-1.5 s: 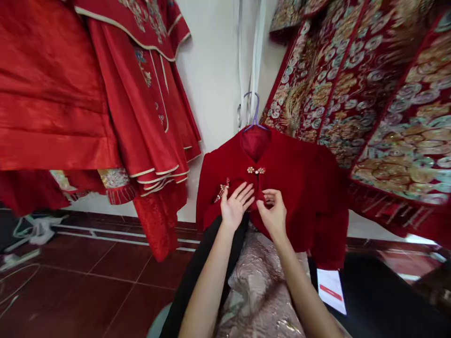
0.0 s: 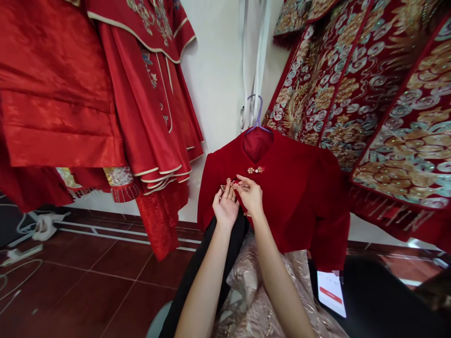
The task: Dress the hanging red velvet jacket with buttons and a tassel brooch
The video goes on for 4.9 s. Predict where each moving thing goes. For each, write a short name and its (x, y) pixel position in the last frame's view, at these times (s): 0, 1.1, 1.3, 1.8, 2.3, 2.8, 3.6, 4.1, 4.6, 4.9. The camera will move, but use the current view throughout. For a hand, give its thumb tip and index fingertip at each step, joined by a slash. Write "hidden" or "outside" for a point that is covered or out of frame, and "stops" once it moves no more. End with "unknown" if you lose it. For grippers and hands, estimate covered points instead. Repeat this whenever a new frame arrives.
left hand: (222, 190)/(230, 182) (231, 186)/(230, 183) (233, 187)/(231, 183) (231, 188)/(230, 184) (240, 203)/(238, 195) (214, 204)/(219, 202) (236, 218)/(236, 214) stops
right hand: (236, 186)/(237, 177) (234, 183)/(233, 177) (234, 182)/(233, 177) (234, 185)/(232, 181) (243, 218)/(248, 210) (246, 220)/(247, 218) (241, 211)/(240, 207) (241, 211)/(237, 210) (242, 213)/(235, 203) (241, 211)/(234, 203)

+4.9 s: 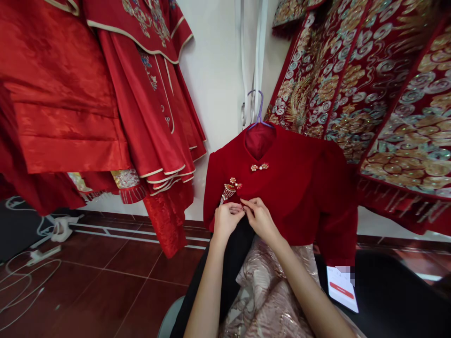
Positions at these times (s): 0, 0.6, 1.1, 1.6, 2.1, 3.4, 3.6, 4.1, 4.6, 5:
left hand: (243, 212)/(243, 208) (239, 206)/(235, 199) (226, 195)/(226, 194) (243, 210)/(244, 205) (238, 210)/(240, 209) (236, 214)/(240, 212) (238, 212)/(239, 211) (239, 210)/(238, 208) (237, 210)/(240, 210) (235, 188)/(234, 187)
right hand: (246, 207)/(239, 199) (250, 204)/(244, 202) (263, 198)/(258, 196) (252, 214)/(247, 208) (253, 217)/(248, 212) (245, 216)/(246, 212) (244, 213)/(244, 212) (245, 213)/(245, 212) (245, 213)/(244, 212) (264, 207)/(266, 208)

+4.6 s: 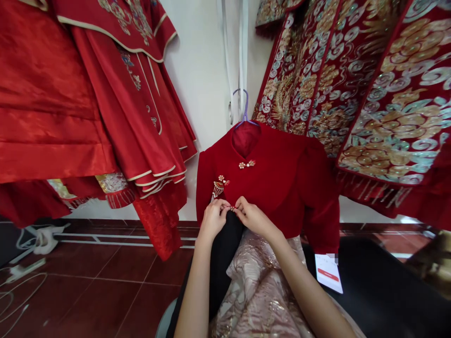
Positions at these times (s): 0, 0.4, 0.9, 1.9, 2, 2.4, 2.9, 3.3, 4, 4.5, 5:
red velvet jacket: (266, 182) (267, 183) (268, 182) (269, 183) (270, 183) (270, 182) (270, 182) (275, 172) (274, 146) (206, 203) (206, 203)
champagne brocade sleeveless dress: (261, 284) (261, 284) (261, 284) (261, 284) (261, 284) (261, 284) (261, 284) (261, 284) (266, 245) stops
left hand: (228, 208)/(231, 208) (225, 186)/(224, 186) (223, 182)/(228, 180) (249, 165)/(251, 164) (252, 167)/(252, 166) (251, 163)/(250, 165) (247, 162)/(247, 160) (227, 169)/(222, 168) unknown
right hand: (236, 211)/(235, 209) (253, 203)/(255, 205) (260, 200)/(262, 201) (279, 211)/(279, 213) (287, 211)/(287, 213) (294, 200)/(288, 197) (248, 147)/(248, 141) (259, 166)/(279, 154) (298, 143)/(308, 134) (294, 135)/(302, 136) (318, 149)/(307, 143)

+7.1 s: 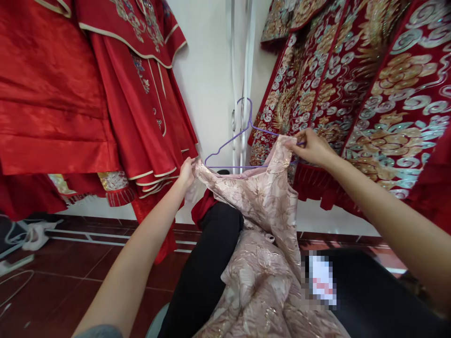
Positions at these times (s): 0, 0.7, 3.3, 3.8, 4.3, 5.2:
red velvet jacket: (203, 207) (203, 207) (260, 173) (263, 159) (262, 161) (262, 194)
champagne brocade sleeveless dress: (262, 251) (263, 249) (258, 283) stops

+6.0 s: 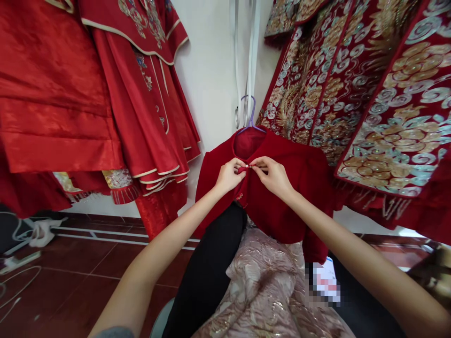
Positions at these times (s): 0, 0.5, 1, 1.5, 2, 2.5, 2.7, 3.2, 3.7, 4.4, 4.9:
red velvet jacket: (267, 191) (267, 190) (268, 190) (268, 188) (269, 183) (269, 181) (268, 182) stops
left hand: (244, 173)/(246, 168) (251, 170)/(249, 168) (251, 171)/(249, 169) (251, 170)/(252, 169) (239, 179)/(250, 178) (221, 184)/(225, 189) (223, 184)/(226, 187) (224, 186)/(229, 182) (230, 184)/(227, 178) stops
right hand: (255, 167)/(251, 165) (255, 167)/(252, 163) (253, 168)/(254, 163) (252, 167)/(254, 161) (259, 199)/(263, 189) (256, 200)/(257, 192) (253, 202)/(250, 194) (234, 195)/(231, 187) (236, 183)/(230, 180) (232, 180)/(229, 178) (232, 179)/(229, 178)

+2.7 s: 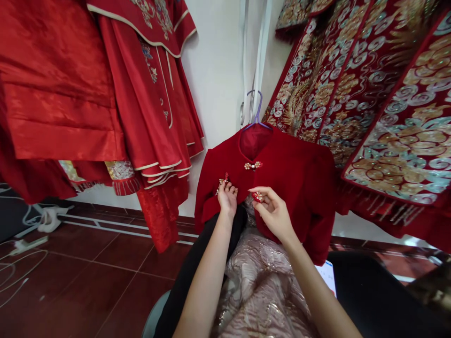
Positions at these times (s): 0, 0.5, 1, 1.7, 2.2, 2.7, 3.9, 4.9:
left hand: (224, 182)/(227, 185) (226, 184)/(230, 180) (231, 182)/(229, 175) (231, 180)/(228, 176) (230, 180)/(228, 177) (228, 179)/(229, 178) (225, 206)/(225, 198) (232, 207)/(231, 205)
right hand: (254, 201)/(251, 193) (235, 193)/(232, 185) (237, 181)/(232, 178) (233, 178)/(231, 175) (234, 177)/(231, 175) (237, 179)/(234, 176) (243, 212)/(242, 211) (235, 203)/(233, 202)

